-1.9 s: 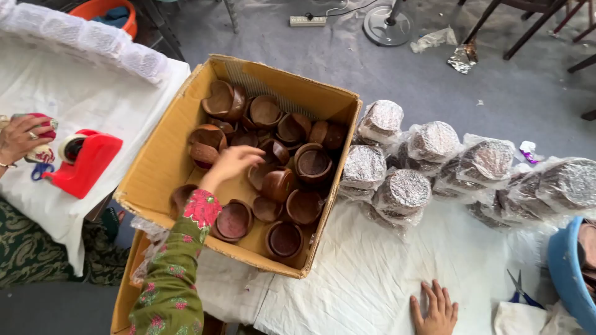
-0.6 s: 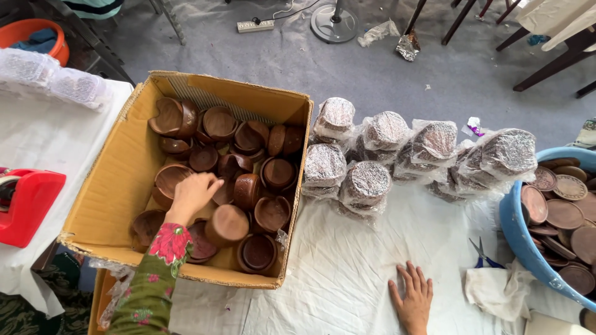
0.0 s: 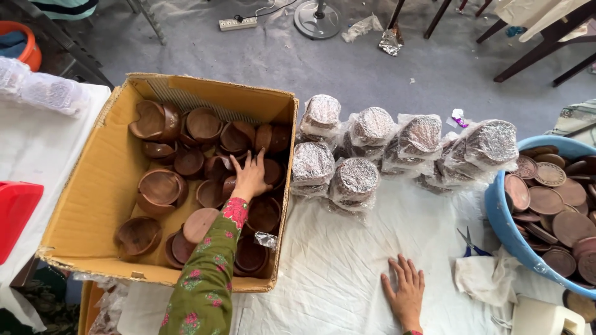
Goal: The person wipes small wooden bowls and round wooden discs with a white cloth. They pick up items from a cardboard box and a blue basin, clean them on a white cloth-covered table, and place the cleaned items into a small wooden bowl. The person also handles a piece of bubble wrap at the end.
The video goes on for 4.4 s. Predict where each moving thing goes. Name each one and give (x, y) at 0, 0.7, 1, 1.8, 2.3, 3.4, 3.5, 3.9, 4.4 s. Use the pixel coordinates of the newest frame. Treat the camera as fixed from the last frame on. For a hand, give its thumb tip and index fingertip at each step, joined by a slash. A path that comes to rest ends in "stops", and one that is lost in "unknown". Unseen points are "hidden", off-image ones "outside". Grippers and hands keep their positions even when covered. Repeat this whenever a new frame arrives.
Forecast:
small notched wooden bowl: (269, 172) (266, 175) (267, 174) (419, 283) (414, 279) (423, 294) (409, 276) (422, 285) (437, 290)
white wiping cloth: (484, 278) (484, 278) (484, 278) (484, 278) (484, 269) (426, 293) (420, 284) (414, 302) (443, 286)
left hand: (271, 186)/(261, 149) (261, 187)/(259, 155) (278, 193)/(255, 149) (391, 263)/(409, 256) (389, 261)/(406, 255) (431, 291)/(423, 268) (417, 282)/(412, 266) (411, 266)/(422, 271) (440, 273)/(438, 263)
right hand: (383, 277)/(391, 260) (383, 278)/(392, 262) (385, 279)/(394, 263) (479, 292)/(504, 276) (490, 275)/(489, 266) (436, 284)/(418, 273) (434, 282)/(418, 273) (412, 299)/(418, 283) (461, 283)/(439, 269)

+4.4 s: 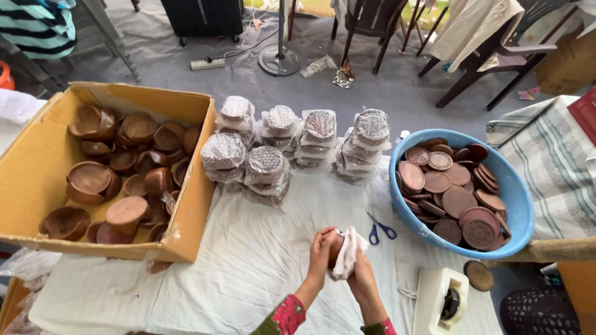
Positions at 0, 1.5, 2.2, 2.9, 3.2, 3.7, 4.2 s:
small notched wooden bowl: (334, 249) (322, 251) (320, 247) (320, 250) (325, 250) (337, 263) (320, 256)
white wiping cloth: (348, 252) (336, 230) (343, 238) (325, 228) (326, 274) (341, 250) (353, 246)
left hand: (333, 232)/(335, 226) (315, 232)/(319, 222) (303, 231)/(317, 224) (314, 230)/(325, 231) (316, 233)/(325, 231) (330, 251)/(329, 238) (316, 247)/(321, 246)
right hand: (360, 246)/(348, 240) (334, 234)/(336, 231) (342, 242)/(342, 240) (326, 262)/(316, 262) (331, 256)/(320, 253) (352, 248)/(335, 247) (370, 254)/(357, 244)

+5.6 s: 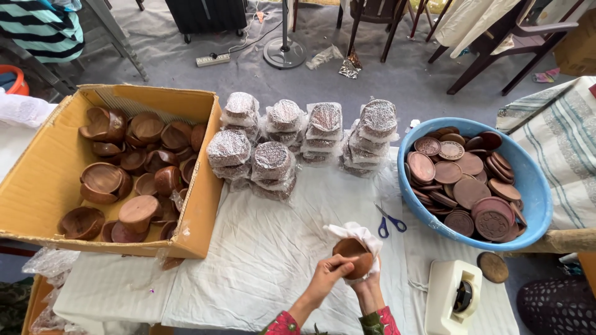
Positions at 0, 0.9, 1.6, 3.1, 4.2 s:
small notched wooden bowl: (352, 258) (351, 260) (318, 261) (326, 267) (312, 258)
white wiping cloth: (359, 238) (352, 238) (326, 256) (338, 270) (324, 261)
left hand: (351, 265)/(356, 258) (346, 262)/(353, 258) (307, 242)/(319, 241) (332, 273)/(329, 242) (306, 240)/(321, 248)
right hand: (372, 242)/(357, 236) (374, 245)/(355, 240) (324, 249)/(326, 247) (337, 256)/(325, 257) (323, 267)/(325, 263)

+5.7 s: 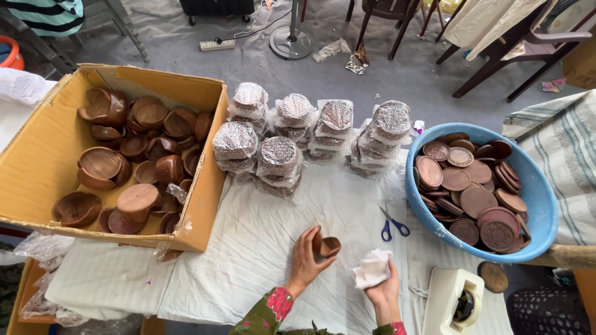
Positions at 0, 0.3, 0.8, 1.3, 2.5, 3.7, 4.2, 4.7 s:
white wiping cloth: (372, 268) (364, 254) (314, 247) (319, 244) (333, 249) (324, 232) (320, 235) (367, 267)
left hand: (335, 258)/(316, 228) (329, 267)/(305, 235) (320, 263)/(307, 238) (319, 260)/(308, 238) (329, 265)/(309, 233) (320, 253)/(308, 232) (324, 255)/(309, 230) (333, 261)/(305, 229)
right hand: (391, 260)/(380, 252) (370, 258)/(374, 252) (311, 267)/(314, 254) (308, 285)/(319, 256) (329, 255)/(340, 245) (319, 243)/(322, 244) (316, 245)/(319, 243) (367, 281)/(371, 267)

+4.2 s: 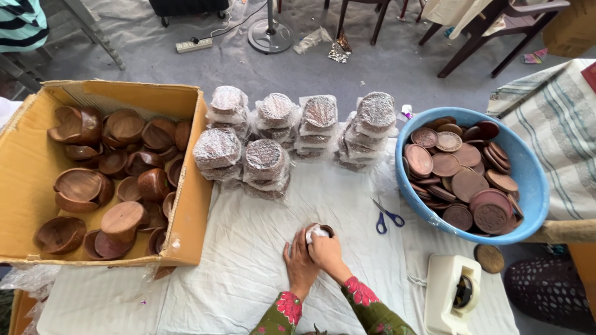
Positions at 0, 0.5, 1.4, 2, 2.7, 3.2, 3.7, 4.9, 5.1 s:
white wiping cloth: (316, 233) (365, 260) (347, 268) (343, 264) (340, 267) (341, 269) (343, 268) stops
left hand: (321, 252)/(303, 229) (330, 258)/(300, 229) (340, 281)/(334, 261) (339, 272)/(327, 264) (335, 274)/(325, 265) (336, 273)/(325, 266) (338, 273)/(329, 268) (340, 272)/(332, 266) (341, 271)/(333, 265)
right hand: (313, 242)/(315, 241) (366, 275)/(370, 260) (352, 287)/(353, 268) (472, 214)/(479, 198) (467, 170)/(474, 159) (454, 173)/(455, 164) (444, 205)/(439, 188) (436, 193)/(443, 178) (436, 194)/(448, 170)

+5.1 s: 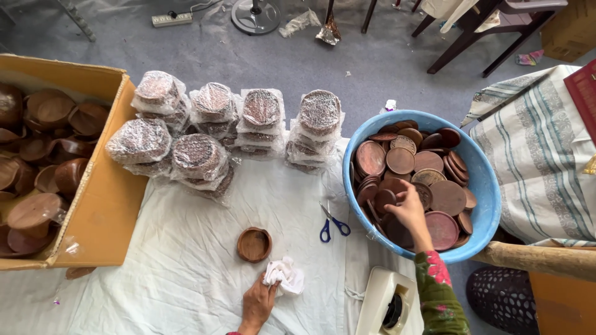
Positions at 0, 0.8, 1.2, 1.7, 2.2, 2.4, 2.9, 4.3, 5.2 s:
white wiping cloth: (284, 275) (284, 277) (283, 279) (284, 277) (282, 281) (283, 280) (282, 281) (318, 288) (322, 287)
small brown wooden disc: (386, 201) (310, 258) (310, 258) (310, 258) (310, 258) (310, 258) (310, 258) hidden hidden
reddish-brown wooden disc: hidden hidden (374, 204) (330, 239) (296, 258) stops
dark brown wooden discs: hidden hidden hidden hidden hidden (368, 195) (368, 197) (304, 254) (304, 254)
left hand: (276, 282)/(270, 274) (276, 281)/(270, 275) (277, 282)/(269, 274) (278, 281)/(269, 274) (278, 284)/(266, 274) (278, 283)/(268, 275) (277, 284)/(268, 276) (317, 306)/(308, 289) (289, 285)/(283, 279)
right hand: (386, 206)/(402, 181) (368, 207)/(363, 199) (377, 212)/(379, 196) (332, 246)/(334, 235) (377, 193)/(373, 179) (370, 211)/(370, 188) (371, 211)/(369, 182) (322, 269)/(316, 258) (354, 282)/(340, 266)

